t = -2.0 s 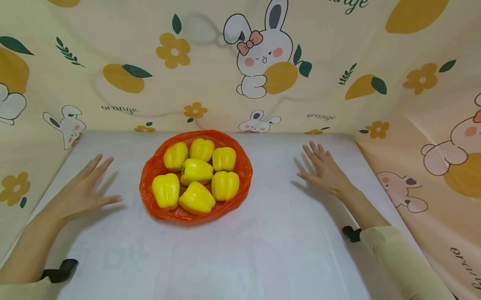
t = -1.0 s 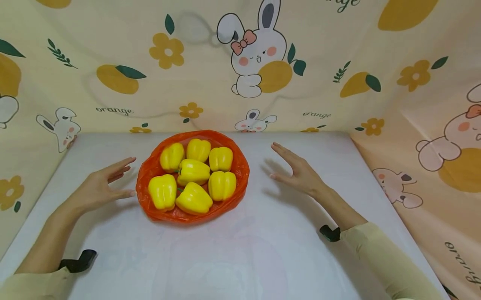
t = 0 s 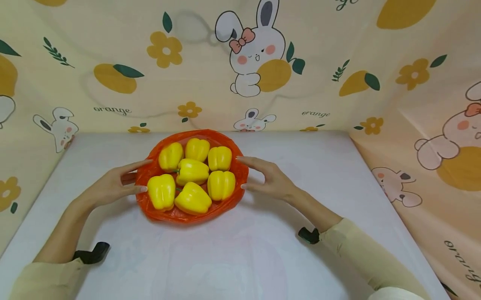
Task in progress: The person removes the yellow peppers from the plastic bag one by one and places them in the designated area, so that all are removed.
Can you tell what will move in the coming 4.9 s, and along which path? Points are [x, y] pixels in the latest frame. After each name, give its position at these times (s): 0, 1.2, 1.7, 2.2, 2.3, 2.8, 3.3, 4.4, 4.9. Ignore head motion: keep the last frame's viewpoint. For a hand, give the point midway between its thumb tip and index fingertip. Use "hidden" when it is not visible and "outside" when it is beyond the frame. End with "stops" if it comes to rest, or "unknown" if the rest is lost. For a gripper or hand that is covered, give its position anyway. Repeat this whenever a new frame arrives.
yellow bell pepper: [221, 185] [220, 185] [222, 181] [223, 172] [226, 169] [240, 156] [251, 147] [263, 138] [265, 137]
right hand: [244, 174] [223, 185] [224, 182] [226, 172] [228, 169] [242, 154] [254, 145] [268, 134] [270, 132]

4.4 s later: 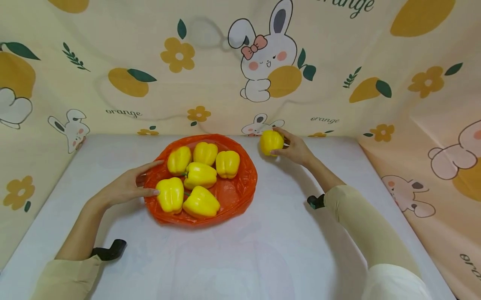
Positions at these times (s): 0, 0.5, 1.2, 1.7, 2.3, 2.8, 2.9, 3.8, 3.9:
right hand: [276, 139] [278, 138] [282, 136] [281, 134] [265, 144] [248, 150] [246, 152] [233, 161] [232, 162]

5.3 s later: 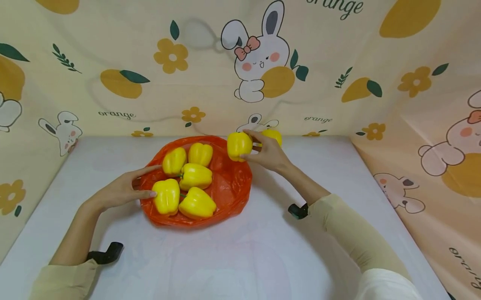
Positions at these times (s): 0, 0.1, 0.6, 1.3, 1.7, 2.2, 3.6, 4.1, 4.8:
yellow bell pepper: [239, 147] [242, 144] [260, 135] [280, 127] [288, 129] [293, 135] [292, 143] stops
right hand: [246, 144] [249, 142] [268, 132] [287, 126] [295, 126] [301, 133] [301, 137] [290, 132] [263, 137]

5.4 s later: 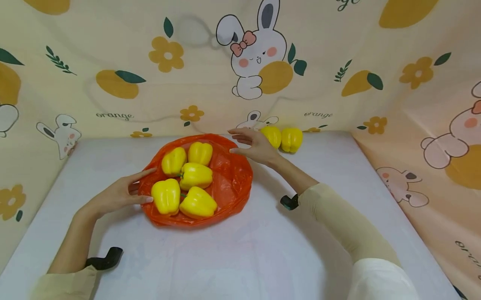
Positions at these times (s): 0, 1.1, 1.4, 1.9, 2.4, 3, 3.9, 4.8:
yellow bell pepper: [200, 153] [200, 153] [200, 153] [200, 152] [206, 149] [218, 143] [248, 132] [280, 124]
right hand: [234, 141] [210, 153] [209, 152] [208, 151] [213, 146] [225, 139] [257, 130] [289, 122]

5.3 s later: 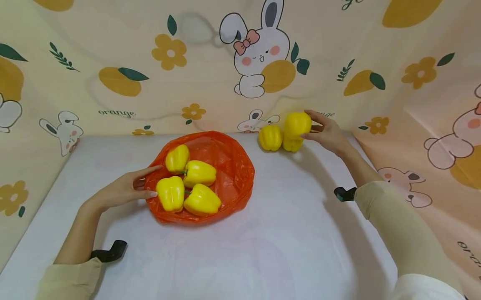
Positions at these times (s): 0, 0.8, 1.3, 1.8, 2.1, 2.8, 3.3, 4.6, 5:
yellow bell pepper: [298, 126] [316, 129] [318, 134] [315, 140] stops
right hand: [307, 122] [326, 126] [326, 132] [323, 138] [322, 139] [321, 138] [326, 135] [282, 139] [264, 146]

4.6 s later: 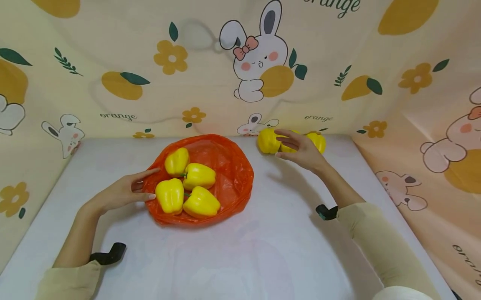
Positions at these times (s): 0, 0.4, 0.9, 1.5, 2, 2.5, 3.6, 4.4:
yellow bell pepper: [200, 176] [200, 176] [200, 176] [200, 176] [200, 176] [199, 176] [217, 161] [248, 159]
right hand: [281, 142] [263, 149] [240, 156] [218, 164] [207, 172] [203, 175] [222, 158] [254, 155]

